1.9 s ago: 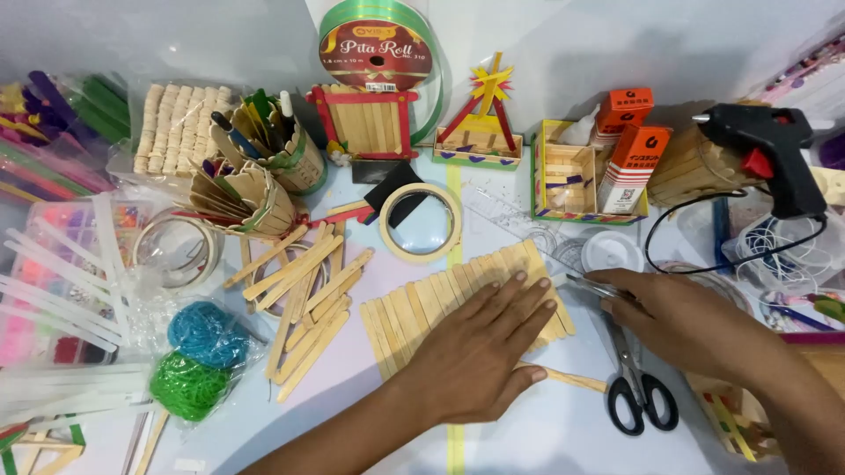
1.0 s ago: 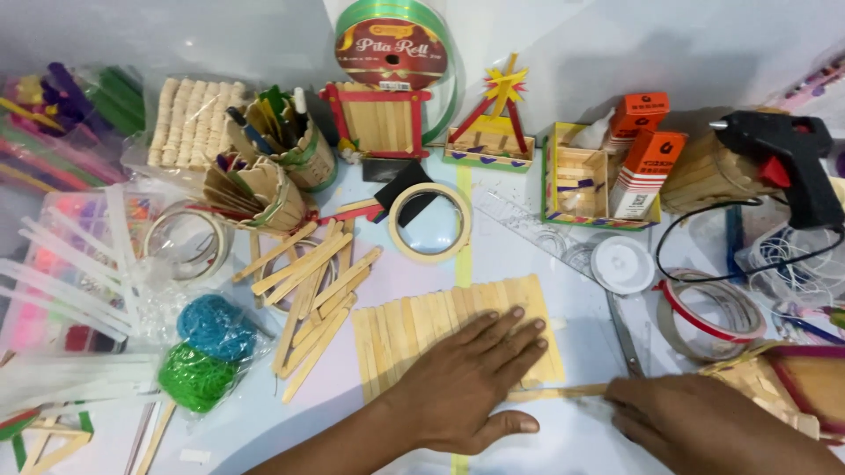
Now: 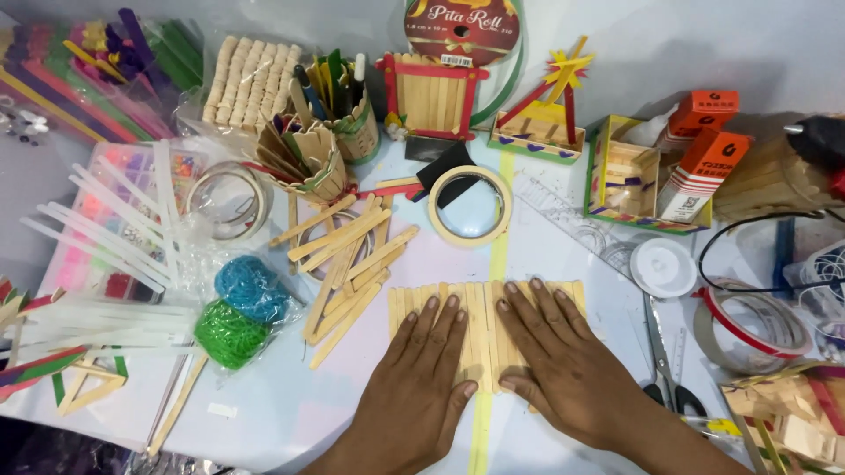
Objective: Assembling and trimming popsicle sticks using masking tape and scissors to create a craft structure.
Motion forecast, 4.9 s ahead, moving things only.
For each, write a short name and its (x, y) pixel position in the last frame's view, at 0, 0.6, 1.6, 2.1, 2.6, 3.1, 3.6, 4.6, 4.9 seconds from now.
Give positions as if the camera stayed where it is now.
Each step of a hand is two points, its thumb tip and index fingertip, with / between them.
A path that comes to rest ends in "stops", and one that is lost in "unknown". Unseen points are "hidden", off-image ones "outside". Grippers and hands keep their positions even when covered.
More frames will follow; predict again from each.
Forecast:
left hand: (476, 383)/(465, 315) (450, 355)/(448, 294) (452, 360)/(444, 291) (453, 360)/(443, 290) (452, 359)/(444, 292) (457, 364)/(450, 299) (473, 366)/(474, 312) (480, 360)/(482, 297) (490, 364)/(491, 307)
right hand: (501, 382)/(499, 305) (459, 375)/(450, 303) (457, 378)/(444, 305) (456, 381)/(447, 308) (460, 373)/(455, 293) (468, 373)/(459, 310) (526, 359)/(511, 307) (518, 374)/(509, 308) (521, 373)/(512, 307)

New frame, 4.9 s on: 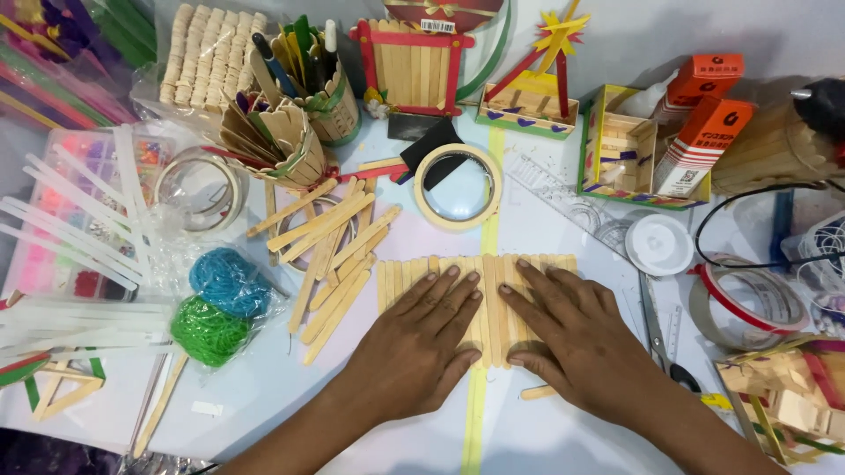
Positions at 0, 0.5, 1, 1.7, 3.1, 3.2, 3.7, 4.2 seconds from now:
cream masking tape roll: (457, 186) (457, 186) (457, 186) (457, 184) (614, 225) (607, 226) (589, 250) (628, 276)
left hand: (480, 351)/(480, 293) (483, 352)/(482, 295) (481, 358)/(482, 296) (424, 290)/(434, 250) (493, 200)/(514, 166) (509, 212)/(526, 173) (502, 229)/(497, 245) (424, 265)/(417, 283)
right hand: (514, 358)/(503, 291) (516, 358)/(504, 292) (513, 361)/(504, 292) (503, 218)/(472, 213) (586, 290)/(584, 244) (582, 293)/(575, 249) (598, 277)/(569, 232) (595, 286)/(572, 270)

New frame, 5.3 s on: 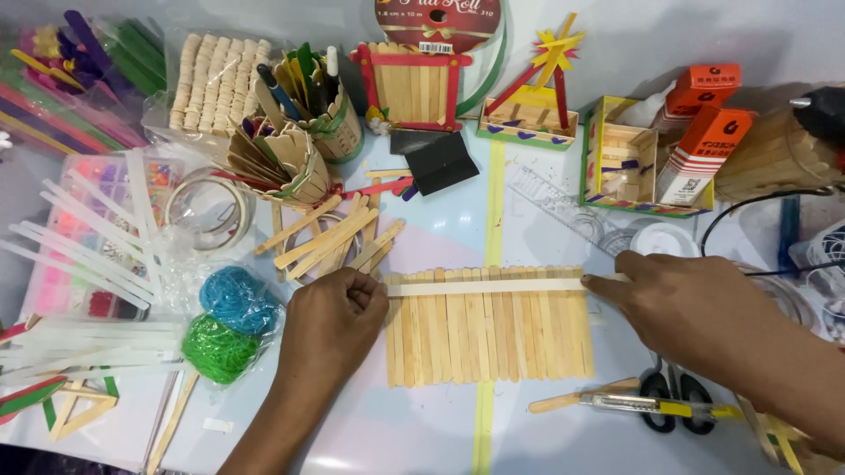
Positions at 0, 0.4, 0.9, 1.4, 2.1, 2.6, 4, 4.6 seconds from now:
cream masking tape roll: (0, 0) (633, 280) (629, 281) (659, 299) (658, 296) (659, 300) (662, 294) (646, 281)
left hand: (379, 292)/(376, 298) (378, 292)/(376, 296) (375, 293)/(374, 302) (376, 295)/(375, 311) (453, 325)/(474, 306) (582, 381)/(535, 288) (618, 388)/(576, 284) (626, 387)/(583, 283)
right hand: (644, 301)/(595, 283) (662, 301)/(595, 282) (651, 301)/(594, 284) (615, 304)/(589, 290) (616, 304)/(601, 306) (617, 310)/(597, 303) (615, 312)/(598, 303) (627, 300)/(609, 279)

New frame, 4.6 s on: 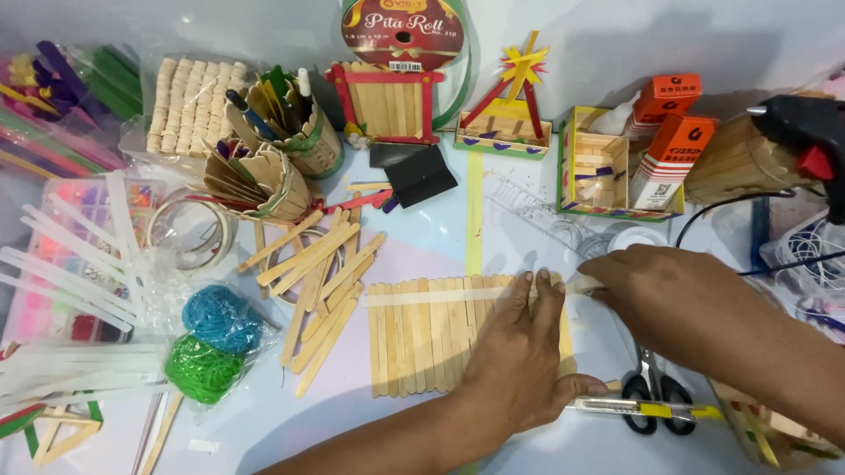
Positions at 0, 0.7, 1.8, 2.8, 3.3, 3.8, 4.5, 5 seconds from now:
cream masking tape roll: (621, 282) (622, 278) (677, 267) (646, 248) (639, 238) (641, 236) stops
black-handled scissors: (650, 376) (650, 376) (650, 376) (660, 365) (659, 368) (672, 375) (646, 380) (616, 330)
left hand: (605, 388)/(560, 286) (517, 382)/(469, 287) (514, 286)/(524, 245) (609, 274)/(600, 248) (600, 267)/(584, 254) stops
right hand: (603, 301)/(586, 281) (616, 296)/(597, 270) (652, 284)/(615, 259) (658, 403)/(659, 383) (648, 392)/(659, 385) (645, 413)/(664, 388) (629, 437)/(648, 388) (591, 383)/(617, 337)

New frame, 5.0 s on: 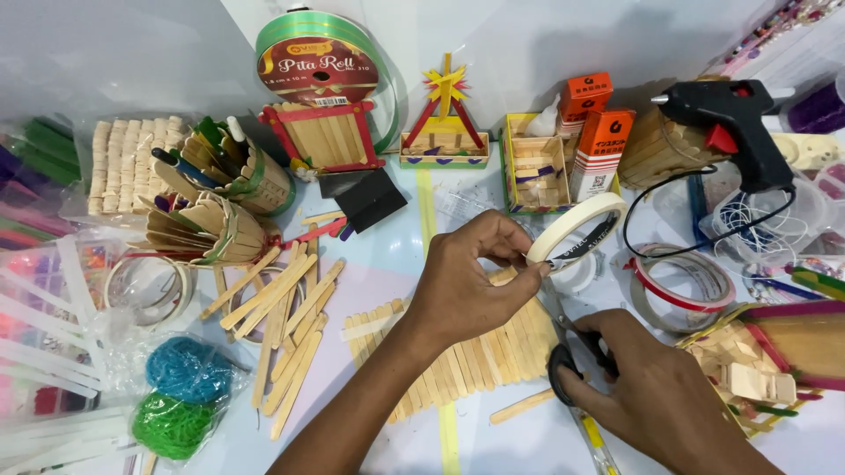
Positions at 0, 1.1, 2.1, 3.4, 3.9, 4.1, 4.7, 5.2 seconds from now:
panel of popsicle sticks: (457, 343) (457, 343) (457, 343) (457, 343) (457, 343) (457, 343) (457, 343) (420, 320)
cream masking tape roll: (577, 231) (566, 220) (577, 223) (446, 301) (441, 325) (443, 332) (502, 374) (592, 359)
black-handled scissors: (565, 327) (576, 322) (559, 304) (591, 287) (619, 347) (620, 345) (603, 375) (603, 375)
left hand: (544, 270)/(528, 256) (538, 258)/(519, 251) (543, 260)/(527, 250) (416, 302)/(405, 290) (403, 322)/(397, 303) (406, 326)/(401, 311) (466, 386)/(462, 363) (485, 315)/(479, 264)
right hand: (563, 380)/(581, 331) (573, 370)/(595, 325) (563, 351)/(574, 303) (597, 340)/(602, 287) (633, 389)/(645, 371) (620, 393)/(639, 384) (547, 413)/(524, 339) (634, 358)/(618, 345)

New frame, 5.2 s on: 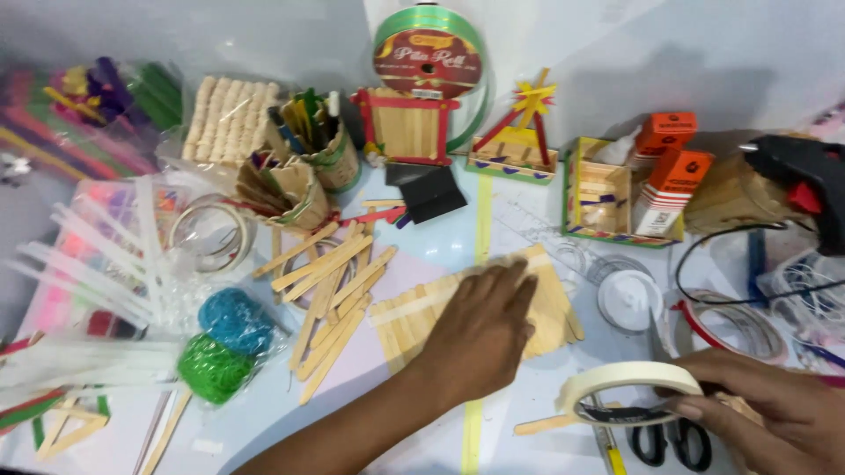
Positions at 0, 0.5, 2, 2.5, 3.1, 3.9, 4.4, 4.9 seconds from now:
cream masking tape roll: (630, 393) (626, 363) (635, 333) (645, 343) hidden hidden hidden hidden
left hand: (530, 328)/(532, 277) (529, 364)/(542, 304) (437, 351)/(428, 368) (400, 373)/(395, 393) (390, 380)/(384, 397) stops
right hand: (676, 400)/(659, 384) (682, 378)/(661, 351) (593, 341)/(600, 331) (612, 351)/(611, 342) (593, 344)/(628, 374) (589, 338)/(628, 367) (581, 337)/(622, 359) (579, 333)/(618, 356)

